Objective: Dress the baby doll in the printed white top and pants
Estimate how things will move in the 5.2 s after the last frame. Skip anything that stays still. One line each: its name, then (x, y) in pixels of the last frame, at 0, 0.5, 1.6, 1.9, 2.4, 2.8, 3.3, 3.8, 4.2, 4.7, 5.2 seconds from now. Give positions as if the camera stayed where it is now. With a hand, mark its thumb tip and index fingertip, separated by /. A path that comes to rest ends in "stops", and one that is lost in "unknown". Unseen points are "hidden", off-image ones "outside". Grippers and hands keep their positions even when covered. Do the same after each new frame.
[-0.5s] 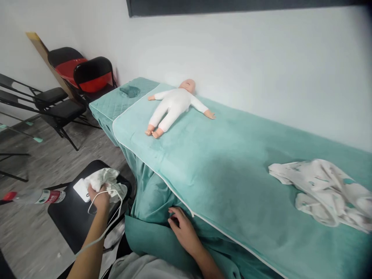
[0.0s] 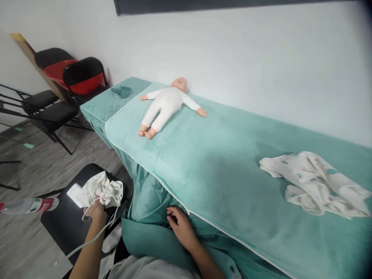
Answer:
dark green bed cover skirt: (154, 221) (154, 221) (183, 245) (179, 268) (187, 252) (199, 233) stops
right hand: (170, 217)/(166, 211) (174, 221)/(170, 215) outside outside (213, 249)/(207, 249) (197, 227)/(193, 219) (195, 222)/(195, 216) (192, 221)/(193, 216) (192, 216)/(190, 216) (195, 221)/(192, 220) (197, 224)/(193, 224)

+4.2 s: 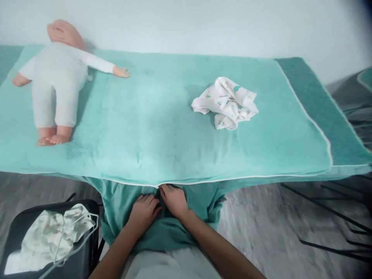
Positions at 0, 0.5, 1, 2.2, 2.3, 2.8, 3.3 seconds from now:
left hand: (158, 204)/(158, 205) (154, 202)/(155, 204) (155, 200)/(158, 199) (211, 277)/(205, 267) (209, 270)/(207, 264) (197, 263)/(195, 244) (202, 244)/(198, 237)
right hand: (162, 189)/(161, 189) (166, 191)/(164, 192) (167, 195)/(164, 198) (239, 228)/(245, 239) (238, 229)/(240, 234) (254, 173)/(256, 169) (199, 158)/(201, 160)

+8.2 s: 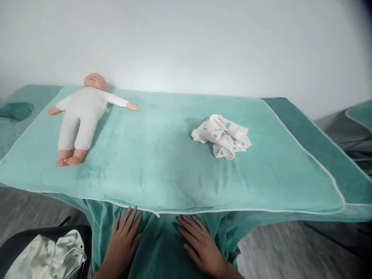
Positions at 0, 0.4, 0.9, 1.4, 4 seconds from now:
left hand: (138, 231)/(142, 216) (129, 232)/(133, 217) (130, 231)/(136, 217) (131, 230)/(136, 216) (122, 248)/(118, 249)
right hand: (187, 246)/(177, 231) (191, 245)/(181, 229) (190, 243)/(178, 233) (191, 243)/(179, 235) (202, 250)/(205, 253)

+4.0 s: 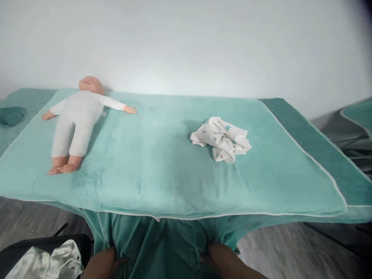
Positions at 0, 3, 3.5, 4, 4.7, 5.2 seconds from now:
printed white baby top: (221, 136) (221, 136) (221, 136) (216, 131) (285, 91) (177, 120)
printed white baby pants: (224, 155) (224, 155) (224, 155) (224, 155) (242, 150) (242, 200)
dark green bed cover skirt: (160, 250) (164, 248) (167, 269) stops
left hand: (121, 258)/(116, 258) (136, 252)/(120, 274) (145, 265)/(131, 278) unknown
right hand: (204, 256)/(207, 260) (200, 274)/(213, 278) (204, 256)/(207, 256) (221, 142)/(219, 140) outside (208, 46)/(188, 56)

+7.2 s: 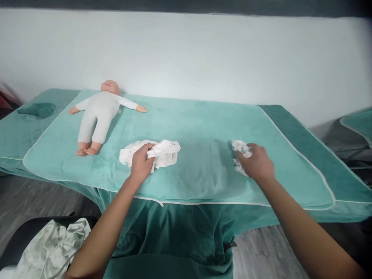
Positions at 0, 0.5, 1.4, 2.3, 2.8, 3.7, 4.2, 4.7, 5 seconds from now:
printed white baby top: (153, 154) (155, 154) (169, 141) (163, 144) (164, 137) (164, 137) (163, 136) (163, 136) (168, 136)
printed white baby pants: (241, 154) (215, 155) (226, 159) stops
left hand: (153, 153)/(157, 147) (156, 151)/(160, 147) (126, 129)/(129, 121) (155, 138)/(157, 134) (152, 126)/(152, 118) (156, 124)/(150, 119) (156, 125)/(150, 119) (155, 130)/(150, 122) (155, 130)/(151, 124)
right hand: (238, 153)/(244, 148) (213, 159)/(213, 149) (207, 127)/(199, 122) (169, 135)/(169, 130) (171, 126)/(172, 119) (168, 125)/(174, 118) (168, 126)/(168, 121) (165, 143)/(166, 134) (198, 135)/(198, 129)

